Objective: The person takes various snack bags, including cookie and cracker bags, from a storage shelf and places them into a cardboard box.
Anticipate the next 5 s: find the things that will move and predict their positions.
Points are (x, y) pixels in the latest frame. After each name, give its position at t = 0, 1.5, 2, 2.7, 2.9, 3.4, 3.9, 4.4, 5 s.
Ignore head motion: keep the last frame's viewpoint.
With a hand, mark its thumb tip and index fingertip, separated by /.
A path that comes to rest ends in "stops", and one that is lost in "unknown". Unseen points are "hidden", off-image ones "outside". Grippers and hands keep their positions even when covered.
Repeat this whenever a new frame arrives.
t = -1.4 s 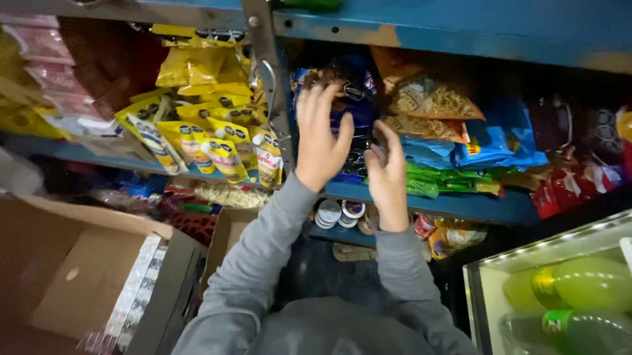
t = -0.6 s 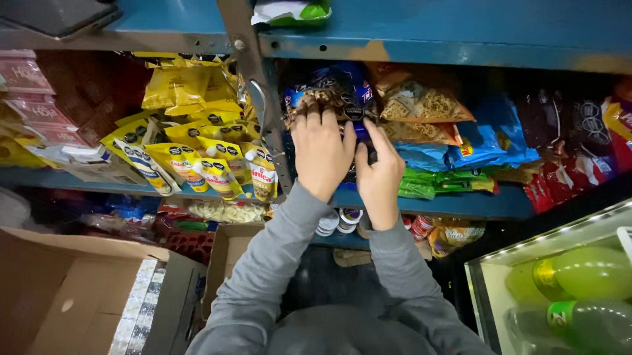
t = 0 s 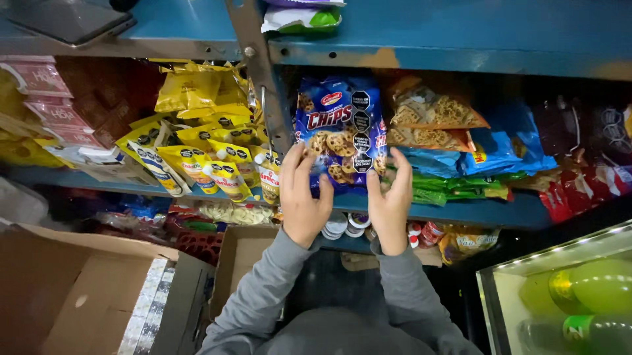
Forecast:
blue Chips cookie bag: (339, 133) (310, 246) (180, 249) (84, 285) (98, 289) (119, 284) (113, 288) stops
left hand: (322, 173)/(319, 159) (278, 262)/(263, 257) (171, 287)/(145, 288) (72, 303)/(69, 311) (82, 304)/(93, 304) (113, 293)/(127, 294) (81, 249)/(89, 236) (207, 234)/(225, 222) (314, 195)/(309, 167)
right hand: (374, 171)/(393, 151) (325, 263)/(347, 244) (215, 255)/(221, 238) (93, 276)/(104, 268) (109, 281)/(122, 272) (126, 281)/(134, 274) (119, 261)/(101, 249) (269, 228)/(257, 214) (362, 200)/(360, 176)

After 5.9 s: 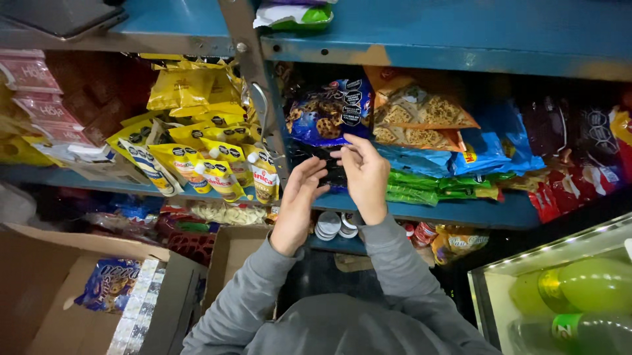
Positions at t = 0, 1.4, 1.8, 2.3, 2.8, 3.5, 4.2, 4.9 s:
blue Chips cookie bag: (329, 111) (337, 180) (328, 200) (241, 235) (141, 256) (38, 282) (97, 289) (97, 283)
left hand: (315, 178)/(317, 157) (326, 204)/(310, 182) (313, 229)/(293, 195) (236, 269)/(198, 239) (149, 284)/(110, 271) (54, 290)/(26, 296) (80, 281)/(82, 296) (126, 281)/(124, 284)
right hand: (345, 149)/(342, 134) (365, 204)/(374, 173) (353, 225)/(369, 196) (283, 245)/(290, 214) (186, 251)/(178, 221) (89, 271)/(76, 257) (127, 259)/(117, 259) (123, 282)/(123, 279)

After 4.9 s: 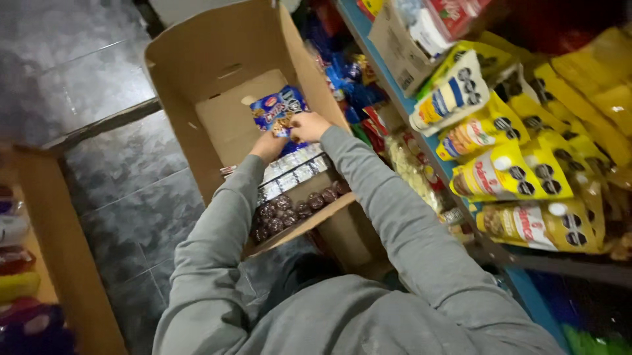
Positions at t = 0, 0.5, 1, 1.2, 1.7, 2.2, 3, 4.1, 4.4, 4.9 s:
blue Chips cookie bag: (279, 113) (291, 133) stops
black Chips cookie bag: outside outside outside outside outside outside outside outside (601, 338) (539, 332)
left hand: (297, 135)/(290, 132) (319, 151)/(318, 142) (428, 250)/(441, 252) (479, 282)/(490, 286) outside outside outside outside (523, 307)/(535, 294) (495, 307)/(494, 280)
right hand: (293, 132)/(292, 127) (360, 159)/(352, 147) (484, 277)/(467, 262) (536, 328)/(524, 310) outside outside outside/(623, 354) outside/(621, 352) outside outside

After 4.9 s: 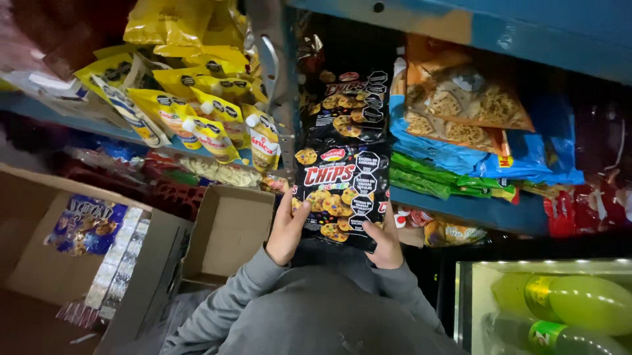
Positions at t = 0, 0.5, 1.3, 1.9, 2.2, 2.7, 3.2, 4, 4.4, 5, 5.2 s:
black Chips cookie bag: (341, 192) (283, 212) (125, 250) (3, 232) (52, 227) (59, 219) (72, 227) stops
black Chips cookie bag: (348, 106) (348, 106) (348, 106) (348, 106) (348, 106) (348, 106) (348, 106) (348, 106) (348, 106) (349, 114) (348, 121)
left hand: (304, 205)/(298, 186) (262, 236)/(251, 207) (123, 277)/(93, 274) outside (49, 226)/(43, 234) (65, 223)/(58, 235) (71, 235)/(69, 216) (264, 210)/(268, 231) (331, 206)/(327, 165) (338, 175)/(318, 137) (337, 183)/(322, 147)
right hand: (368, 224)/(386, 192) (319, 229)/(325, 191) (172, 224)/(152, 203) (54, 217)/(31, 196) (72, 204)/(66, 192) (53, 205)/(55, 179) (93, 224)/(82, 188) (316, 220)/(313, 181) (373, 178)/(378, 156) (363, 164)/(367, 137) (368, 168)/(369, 142)

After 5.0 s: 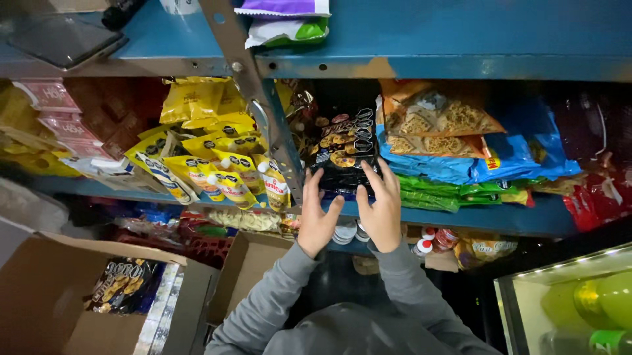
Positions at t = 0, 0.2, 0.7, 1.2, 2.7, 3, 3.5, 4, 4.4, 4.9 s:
black Chips cookie bag: (343, 144) (342, 149) (341, 167) (347, 188) (207, 258) (102, 299) (100, 289) (102, 286) (104, 289) (110, 285)
left hand: (343, 198)/(322, 168) (343, 205)/(326, 176) (326, 217)/(309, 193) (328, 215)/(314, 203) (200, 301)/(177, 293) (126, 334)/(95, 338) (103, 308)/(86, 312) (114, 300)/(96, 306) (118, 302)/(94, 307) (131, 297)/(99, 307)
right hand: (364, 184)/(363, 160) (368, 187)/(365, 164) (378, 199)/(376, 184) (376, 199)/(392, 185) (256, 272)/(260, 232) (164, 276)/(151, 255) (128, 263)/(123, 259) (133, 273)/(124, 269) (148, 281)/(146, 275) (151, 279)/(146, 274)

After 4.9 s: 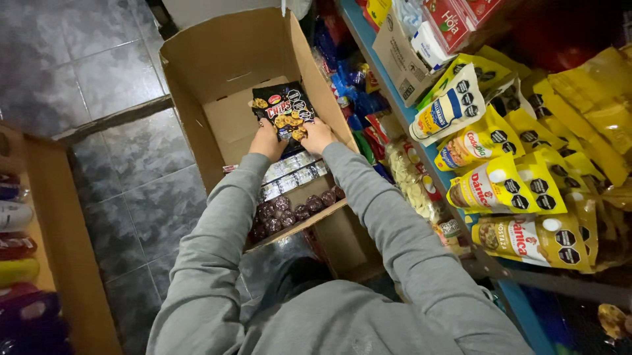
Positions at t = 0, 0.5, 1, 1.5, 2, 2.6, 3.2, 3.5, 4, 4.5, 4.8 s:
black Chips cookie bag: (283, 114) (289, 129) stops
black Chips cookie bag: outside outside outside outside outside outside (617, 340) (579, 328) (554, 339) (529, 338) (521, 352)
left hand: (287, 141)/(264, 121) (292, 129)/(289, 118) (396, 202)/(415, 192) (535, 336)/(554, 346) outside/(610, 337) outside/(592, 329) (549, 344)/(549, 317) (515, 308)/(519, 295) (524, 326)/(523, 299) (516, 348)/(531, 311) outside/(529, 335)
right hand: (304, 139)/(303, 129) (318, 152)/(319, 145) (412, 251)/(407, 230) outside/(540, 340) outside outside outside outside outside outside outside

